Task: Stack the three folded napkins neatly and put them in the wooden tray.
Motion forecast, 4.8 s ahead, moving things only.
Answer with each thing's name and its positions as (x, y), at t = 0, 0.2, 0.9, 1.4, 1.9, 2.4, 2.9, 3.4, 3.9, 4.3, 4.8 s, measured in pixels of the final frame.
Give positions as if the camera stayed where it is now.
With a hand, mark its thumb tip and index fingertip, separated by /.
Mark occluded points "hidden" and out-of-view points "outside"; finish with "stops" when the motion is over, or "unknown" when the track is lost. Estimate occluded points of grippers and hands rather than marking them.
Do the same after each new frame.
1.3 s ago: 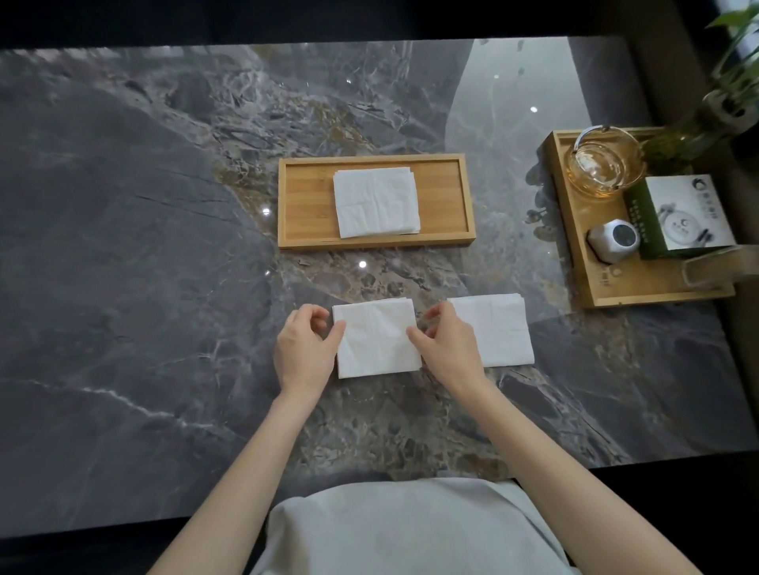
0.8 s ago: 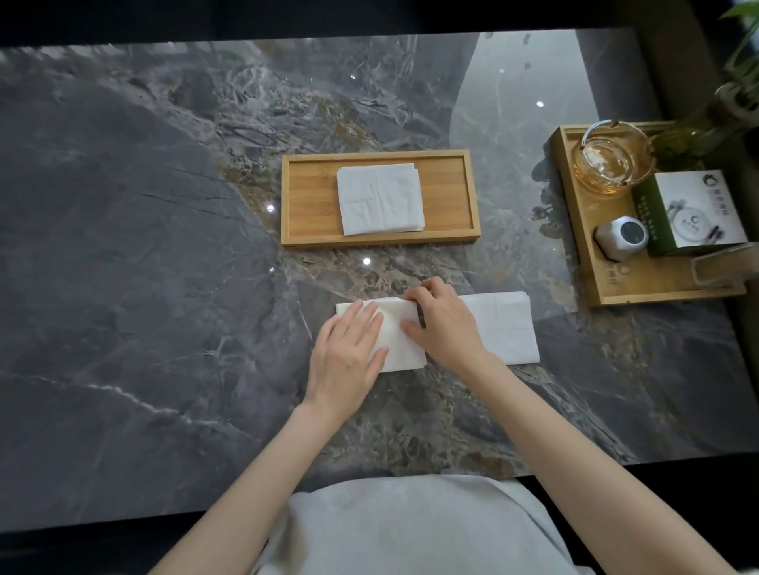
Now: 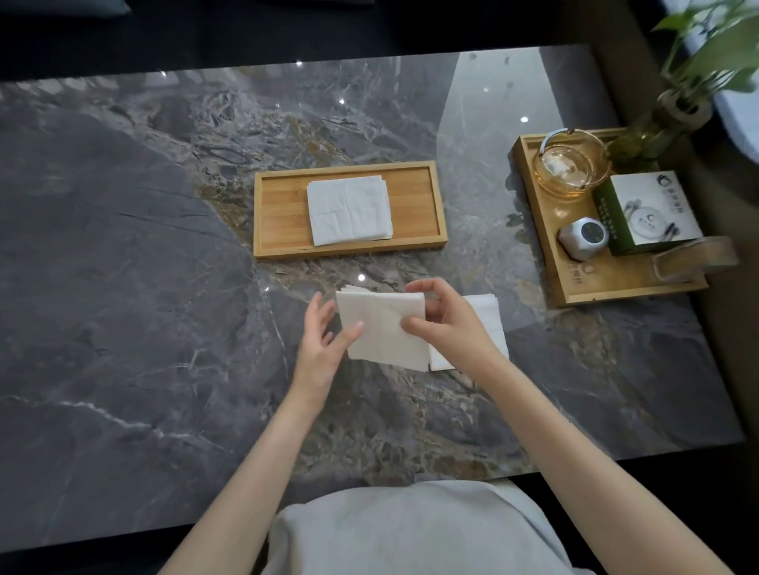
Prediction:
folded white napkin: (383, 328) (429, 324) (468, 329) (466, 331) (463, 333) (463, 334) (465, 299) (387, 230) (350, 206) stops
folded white napkin: (477, 327) (477, 327) hidden hidden hidden (459, 331) (459, 297) hidden hidden hidden hidden
left hand: (365, 322)/(324, 289) (421, 321)/(416, 299) (437, 332)/(439, 339) (435, 314)/(411, 302) (447, 333)/(425, 293) (450, 332)/(427, 291) (446, 308)/(435, 290) (351, 240)/(352, 224) (314, 201)/(317, 200) (311, 196)/(304, 196) (344, 213)/(327, 185)
right hand: (401, 320)/(404, 291) (453, 314)/(455, 281) (498, 312)/(492, 318) (504, 308)/(507, 303) (484, 328)/(493, 319) (474, 330)/(484, 309) (478, 300)/(471, 283) (417, 224)/(411, 222) (379, 197)/(378, 197) (387, 190)/(389, 185) (360, 213)/(370, 182)

